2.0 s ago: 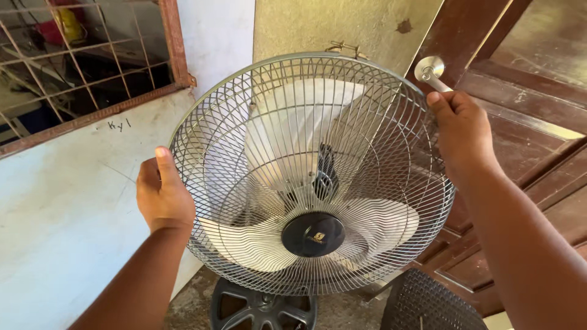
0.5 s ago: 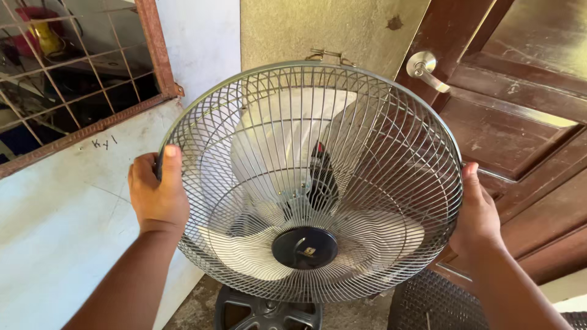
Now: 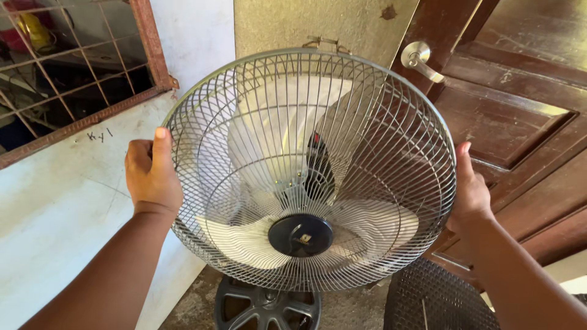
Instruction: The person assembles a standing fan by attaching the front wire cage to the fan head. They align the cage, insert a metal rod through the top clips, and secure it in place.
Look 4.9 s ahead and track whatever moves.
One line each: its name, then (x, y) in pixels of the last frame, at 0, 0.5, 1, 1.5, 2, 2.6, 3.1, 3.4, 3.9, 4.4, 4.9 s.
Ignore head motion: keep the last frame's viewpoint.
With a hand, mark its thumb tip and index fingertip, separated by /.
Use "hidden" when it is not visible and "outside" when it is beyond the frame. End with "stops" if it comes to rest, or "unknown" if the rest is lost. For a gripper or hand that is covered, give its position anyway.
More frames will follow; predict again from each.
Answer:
front wire fan cage: (307, 179) (305, 174) (308, 179) (317, 176) (323, 173) (332, 177) (327, 178) (320, 179) (299, 174) (294, 184) (287, 191)
standing fan with pale blades: (307, 186) (307, 186) (307, 186) (307, 186) (307, 186) (292, 182) (294, 183) (305, 183) (316, 183) (341, 182) (337, 192)
left hand: (164, 133)/(161, 153) (156, 134)/(157, 154) (135, 143)/(158, 167) (127, 138)/(154, 165) (159, 199)/(175, 198) (157, 199)/(182, 196) (166, 200)/(186, 193) (193, 253)/(208, 253) (229, 263)/(247, 255) (227, 251)/(241, 237) (257, 275)/(263, 256)
right hand: (472, 143)/(440, 163) (458, 205)/(427, 200) (446, 205)/(420, 198) (397, 257)/(376, 245) (387, 255)/(368, 242) (387, 266)/(372, 252) (381, 258)/(369, 246) (375, 250)/(363, 240) (377, 253)/(366, 250) (449, 209)/(426, 202) (433, 205)/(409, 197)

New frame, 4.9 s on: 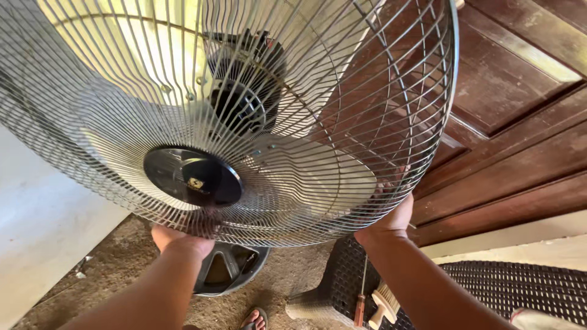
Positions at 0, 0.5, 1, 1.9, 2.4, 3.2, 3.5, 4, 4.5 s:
front wire fan cage: (220, 115) (219, 110) (211, 115) (201, 98) (205, 89) (219, 90) (227, 67) (233, 114) (233, 114)
standing fan with pale blades: (237, 110) (235, 107) (226, 115) (221, 115) (234, 110) (230, 102) (238, 77) (236, 104) (236, 104)
long screwdriver with red-brown handle: (362, 291) (362, 291) (362, 291) (362, 291) (362, 291) (362, 291) (362, 291) (362, 291) (346, 288)
left hand: (169, 211)/(184, 191) (161, 212)/(178, 203) (146, 206)/(189, 183) (154, 193)/(192, 178) (152, 184)/(194, 168) (100, 145)/(118, 173) (292, 149)/(272, 51) (328, 235)/(352, 197) (312, 324)/(321, 292)
right hand: (399, 169)/(374, 155) (388, 176)/(357, 167) (311, 225)/(297, 233) (443, 30)/(428, 30) (407, 12)/outside (328, 9)/outside outside (468, 195)/(470, 200) (340, 297)/(346, 287)

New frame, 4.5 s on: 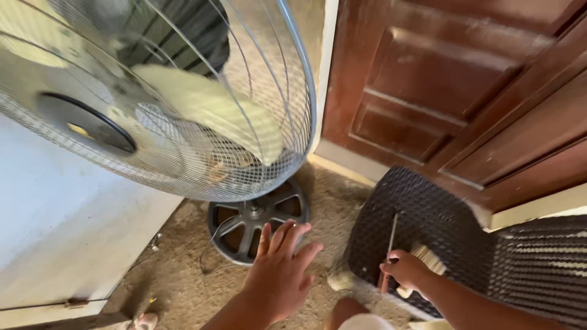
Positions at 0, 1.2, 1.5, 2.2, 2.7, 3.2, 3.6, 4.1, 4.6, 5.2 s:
front wire fan cage: (138, 87) (137, 61) (152, 66) (142, 67) (140, 70) (140, 74) (140, 75) (141, 75) (138, 69) (140, 70)
long screwdriver with red-brown handle: (389, 255) outside outside outside outside outside outside outside outside outside
left hand: (311, 278)/(318, 245) outside outside outside outside outside outside outside outside outside
right hand: (382, 265)/(391, 254) outside outside outside outside outside outside outside outside outside

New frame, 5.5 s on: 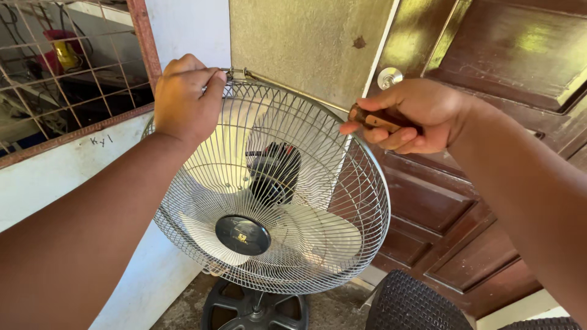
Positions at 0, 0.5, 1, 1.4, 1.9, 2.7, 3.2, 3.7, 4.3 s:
front wire fan cage: (266, 192) (269, 194) (267, 194) (261, 190) (256, 191) (252, 203) (251, 205) (231, 188) (276, 185)
long screwdriver with red-brown handle: (335, 107) (332, 99) (332, 92) (415, 156) (408, 233) (374, 277) (373, 282) (393, 205) outside
left hand: (220, 74)/(221, 76) (219, 75)/(220, 76) (221, 78)/(222, 80) (125, 162)/(133, 150) (214, 295)/(219, 279) (231, 279)/(233, 264) (222, 276)/(228, 258) (164, 260)/(180, 253) (185, 254)/(189, 249)
right hand: (357, 102)/(347, 130) (361, 109)/(363, 106) (365, 105)/(373, 98) (397, 183)/(408, 194) (397, 234)/(384, 239) (371, 255)/(354, 258) (368, 258)/(357, 264) (372, 238)/(376, 237) outside

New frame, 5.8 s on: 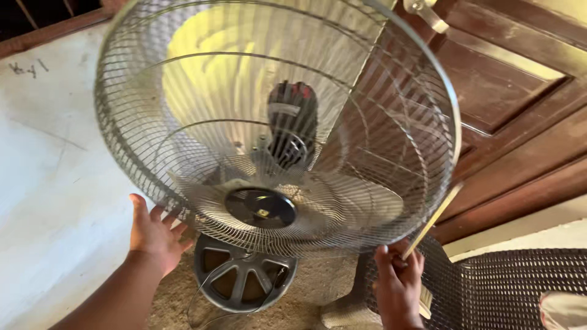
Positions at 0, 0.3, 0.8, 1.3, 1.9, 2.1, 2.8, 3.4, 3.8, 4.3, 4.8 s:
front wire fan cage: (275, 133) (263, 124) (260, 126) (266, 133) (271, 138) (266, 139) (289, 143) (278, 132) (278, 132) (284, 130) (301, 140)
standing fan with pale blades: (286, 151) (286, 139) (275, 129) (287, 145) (276, 148) stops
long screwdriver with red-brown handle: (422, 234) (421, 207) (421, 162) (423, 193) (324, 262) (312, 256) (261, 267) (120, 239) (251, 220) (277, 314) (345, 261)
left hand: (130, 194)/(166, 200) (126, 179)/(158, 179) (108, 207)/(145, 218) (163, 244)/(168, 241) (177, 237)/(183, 229) (175, 237)/(180, 228) (178, 250)/(182, 238) (121, 207)/(135, 195) (114, 141)/(126, 134) (154, 194)/(169, 190) (127, 206)/(165, 209)
right hand: (384, 247)/(384, 252) (387, 226)/(390, 218) (388, 183)/(387, 184) (393, 202)/(390, 203) (320, 274)/(321, 274) (312, 279)/(311, 275) (281, 293)/(281, 278) (181, 272)/(198, 253) (260, 264)/(270, 261) outside (342, 251)/(337, 250)

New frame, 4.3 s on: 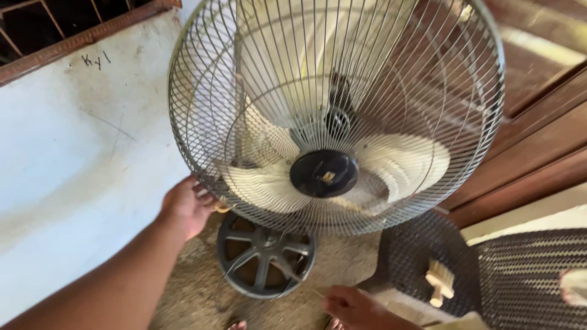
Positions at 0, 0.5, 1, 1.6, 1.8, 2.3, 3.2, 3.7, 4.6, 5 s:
front wire fan cage: (335, 110) (336, 123) (329, 113) (327, 121) (323, 119) (314, 118) (300, 116) (306, 123) (310, 125) (328, 122)
long screwdriver with red-brown handle: (312, 290) (373, 242) (357, 234) (348, 236) (345, 237) (368, 241) (373, 236) (378, 244) (434, 200) (497, 149)
left hand: (196, 177)/(209, 174) (174, 188)/(204, 192) (173, 184)/(205, 176) (219, 226)/(226, 222) (225, 229)/(233, 222) (234, 227)/(233, 220) (224, 230)/(221, 221) (213, 232)/(216, 222) (152, 192)/(174, 215) (149, 179)/(171, 204)
right hand: (327, 307)/(330, 306) (369, 232)/(364, 232) (383, 205)/(364, 199) (375, 216)/(361, 209) (372, 217)/(361, 213) (377, 232)/(366, 233) (383, 214)/(376, 214) (384, 220)/(381, 212) (445, 180)/(418, 183) (493, 149)/(468, 144)

